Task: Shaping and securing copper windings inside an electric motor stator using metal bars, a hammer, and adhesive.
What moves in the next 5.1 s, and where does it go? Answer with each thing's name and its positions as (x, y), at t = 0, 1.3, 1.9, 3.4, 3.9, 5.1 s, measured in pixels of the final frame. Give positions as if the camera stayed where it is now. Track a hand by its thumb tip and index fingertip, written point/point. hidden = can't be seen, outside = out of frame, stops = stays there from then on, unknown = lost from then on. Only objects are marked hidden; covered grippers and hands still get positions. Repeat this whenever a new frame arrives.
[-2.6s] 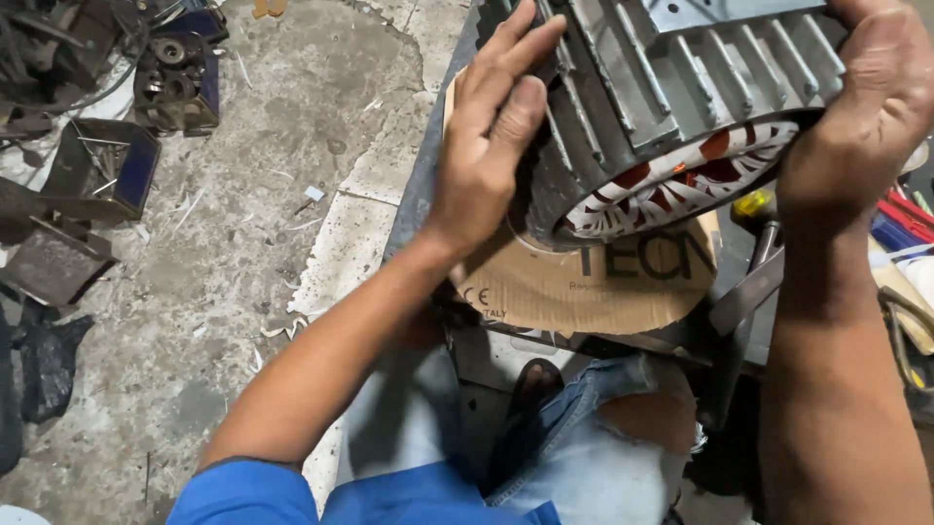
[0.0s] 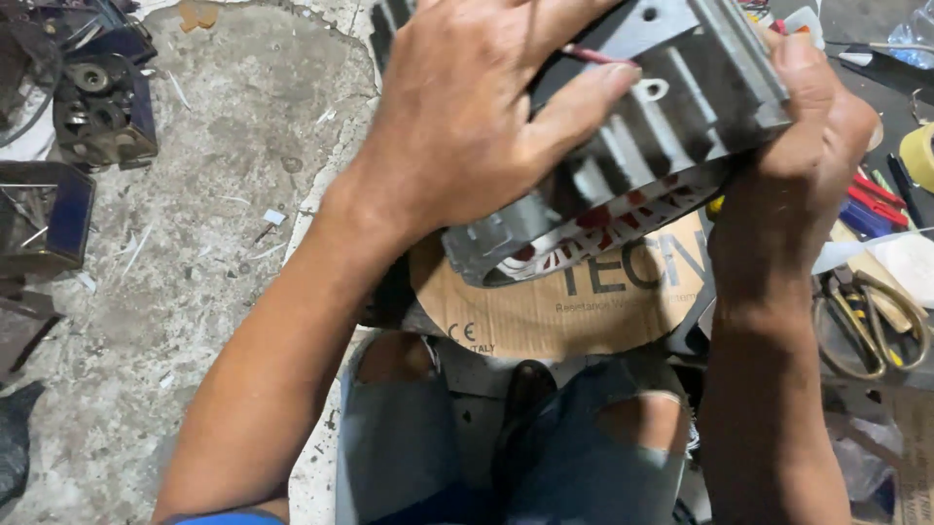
finned grey motor stator: (613, 124) (554, 100) (551, 124) (564, 113) stops
left hand: (615, 69)/outside (509, 242)/(473, 106) (410, 175)/(417, 34) (470, 238)/(395, 124) (468, 290)/(425, 284) (505, 287)/(498, 283)

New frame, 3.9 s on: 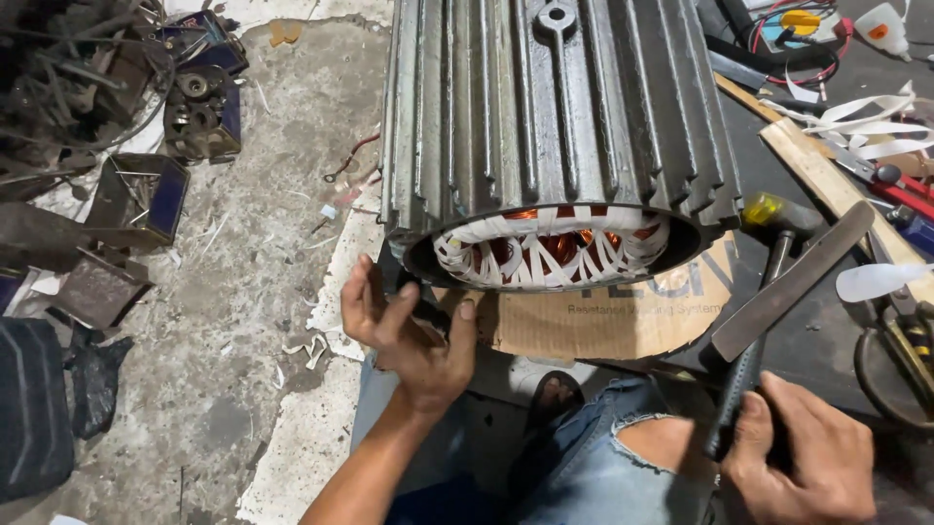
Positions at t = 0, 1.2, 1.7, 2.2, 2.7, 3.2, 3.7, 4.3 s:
finned grey motor stator: (555, 124) (555, 124) (555, 124) (555, 124) (555, 124) (558, 139) (526, 110) (524, 115)
brass-handled scissors: (893, 335) outside outside (924, 519) (490, 416) (465, 365) (411, 336) (408, 333)
left hand: (464, 297)/(412, 288) (515, 297)/(503, 293) (506, 294)/(506, 292) (508, 298)/(510, 295) (419, 240)/(421, 222) (586, 186)/(616, 134) (566, 182)/(582, 138) (578, 182)/(611, 128)
right hand: (755, 406)/(771, 387) outside unknown

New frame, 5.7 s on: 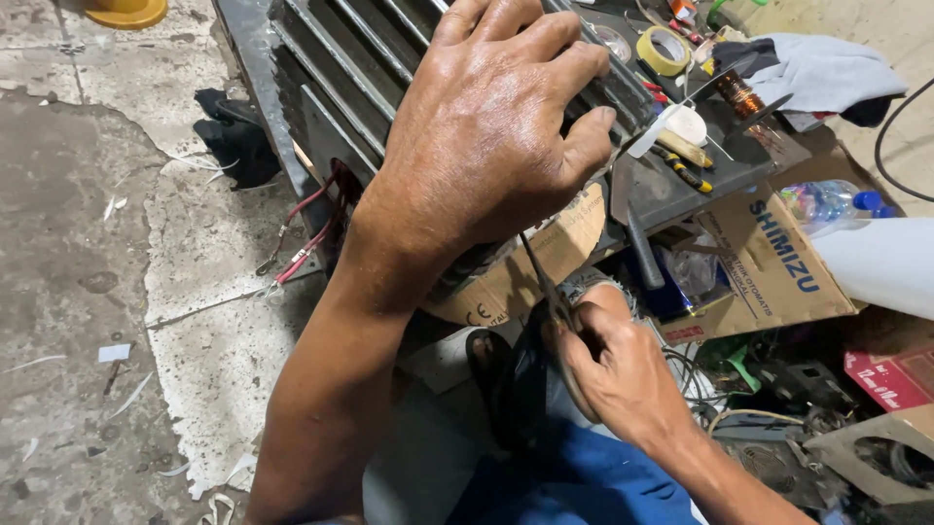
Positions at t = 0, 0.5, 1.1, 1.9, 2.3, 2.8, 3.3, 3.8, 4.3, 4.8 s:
finned grey motor stator: (452, 102) (477, 97) stops
brass-handled scissors: (562, 314) (705, 316) (671, 255) (655, 225) (633, 203) (621, 206) (621, 197) (643, 187) (653, 194) (653, 194)
flat dark metal bar: (620, 187) (620, 187) (620, 187) (620, 187) (620, 187) (620, 187) (620, 187) (620, 187) (620, 187) (622, 145)
left hand: (605, 111)/(593, 60) (583, 150)/(580, 124) (521, 255)/(488, 239) (524, 250)/(513, 250) (514, 257)/(515, 235) (501, 261)/(505, 239) (507, 259)/(516, 233) (516, 235)/(522, 242) (538, 236)/(544, 238) (546, 281)/(549, 272)
right hand: (564, 334)/(574, 350) (694, 344)/(697, 320) (674, 287)/(681, 272) (664, 244)/(679, 228) (655, 226)/(660, 197) (652, 237)/(646, 201) (653, 228)/(645, 197) (691, 200)/(688, 174) (650, 196)/(653, 171) (625, 186)/(627, 151)

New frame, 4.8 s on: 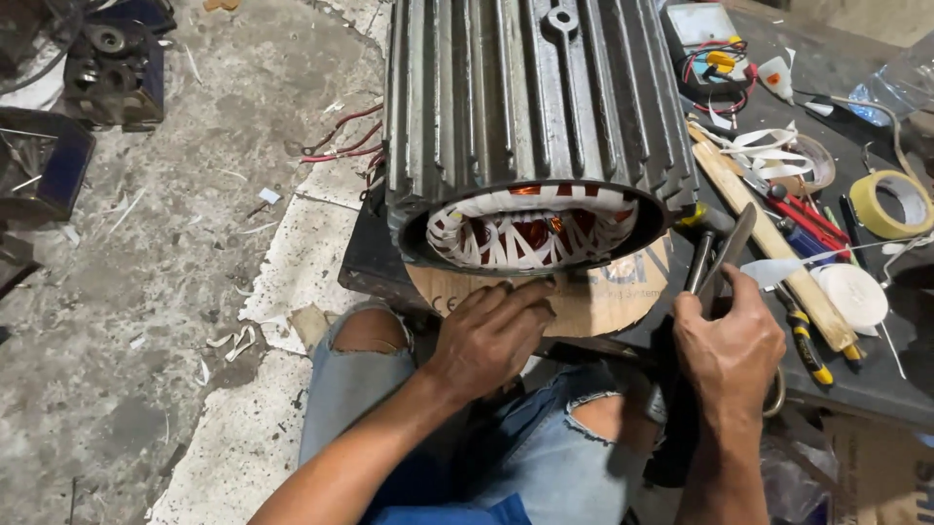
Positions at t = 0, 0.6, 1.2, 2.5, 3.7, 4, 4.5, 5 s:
flat dark metal bar: (725, 262) (720, 351) (467, 386) (448, 408) (450, 437) (450, 461) (459, 455) (519, 399)
yellow-faced hammer: (698, 277) (698, 277) (692, 308) (620, 357) (572, 311) (532, 319) (537, 297) (672, 419)
left hand: (540, 318)/(546, 313) (596, 400)/(600, 360) (490, 402)/(518, 414) (430, 414)/(485, 418) (439, 437)/(478, 449) (449, 462)/(463, 484) (455, 487)/(468, 504) (499, 439)/(529, 453)
right hand: (693, 298)/(728, 272) (652, 452)/(716, 405) (648, 358)/(699, 327) (599, 414)/(633, 372) (568, 390)/(582, 333) (528, 382)/(550, 324) (528, 372)/(551, 317) (620, 461)/(675, 409)

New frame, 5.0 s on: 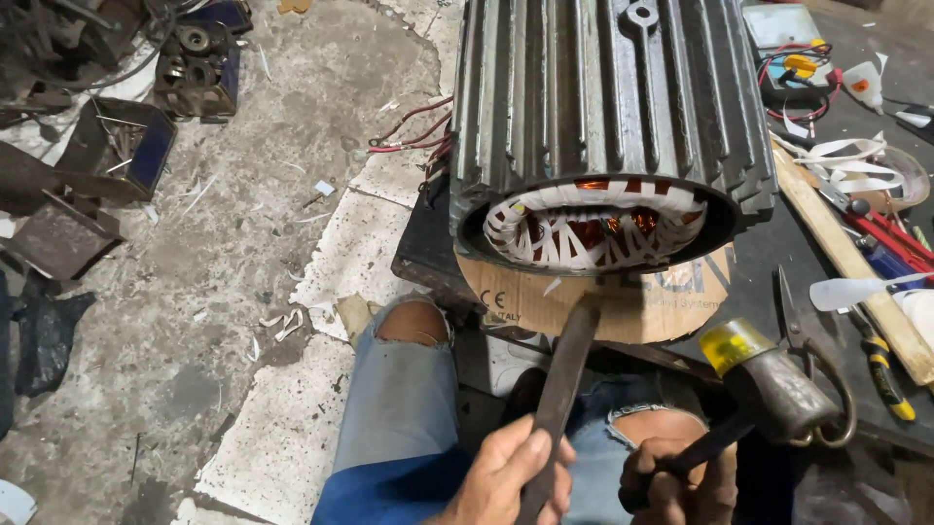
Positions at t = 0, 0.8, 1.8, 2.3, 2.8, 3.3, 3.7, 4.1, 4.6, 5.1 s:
flat dark metal bar: (558, 401) (612, 300) (600, 285) (597, 292) (599, 305) (584, 307) (615, 302) (606, 309) (590, 308) (567, 405)
yellow-faced hammer: (722, 430) (659, 266) (667, 250) (654, 253) (662, 261) (653, 258) (664, 253) (667, 251) (642, 261) (639, 285)
left hand: (538, 436)/(567, 454) (592, 278)/(630, 309) (578, 244)/(607, 277) (584, 259)/(610, 302) (596, 309)/(619, 324) (566, 295)/(593, 297) (620, 350)/(641, 351) (612, 334)/(631, 346) (600, 343)/(613, 357) (557, 420)/(584, 461)
right hand: (662, 472)/(726, 422) (683, 339)/(677, 282) (660, 305)/(657, 220) (682, 324)/(660, 259) (691, 340)/(671, 268) (675, 345)/(677, 302) (689, 327)/(662, 249) (692, 323)/(669, 246) (673, 335)/(672, 317) (676, 367)/(663, 291)

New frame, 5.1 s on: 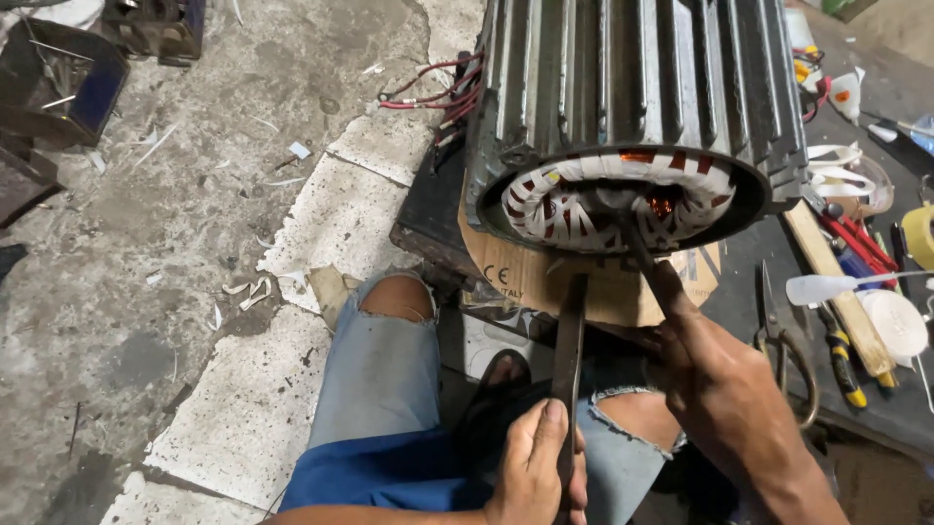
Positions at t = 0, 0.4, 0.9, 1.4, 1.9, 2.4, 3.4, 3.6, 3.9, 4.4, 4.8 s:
flat dark metal bar: (566, 386) (592, 302) (594, 291) (583, 290) (578, 284) (584, 283) (579, 288) (567, 287) stops
yellow-faced hammer: (648, 270) (656, 265) (649, 250) (657, 254) (636, 249) (652, 248) (641, 253) (638, 257) (622, 258) (635, 260) (619, 255)
left hand: (556, 400)/(580, 442) (575, 327)/(607, 368) (592, 312)/(610, 308) (562, 275)/(598, 301) (557, 272)/(588, 304) (564, 264)/(599, 299) (560, 274)/(596, 306) (548, 270)/(581, 301) (549, 268)/(582, 298) (551, 260)/(582, 288) (549, 248)/(578, 276)
right hand: (678, 352)/(673, 276) (680, 335)/(678, 274) (669, 336)/(677, 298) (666, 315)/(661, 251) (645, 327)/(640, 274) (664, 328)/(657, 245) (659, 329)/(648, 263) (654, 323)/(648, 251) (630, 308)/(625, 245) (639, 303)/(641, 243) (633, 293)/(625, 233)

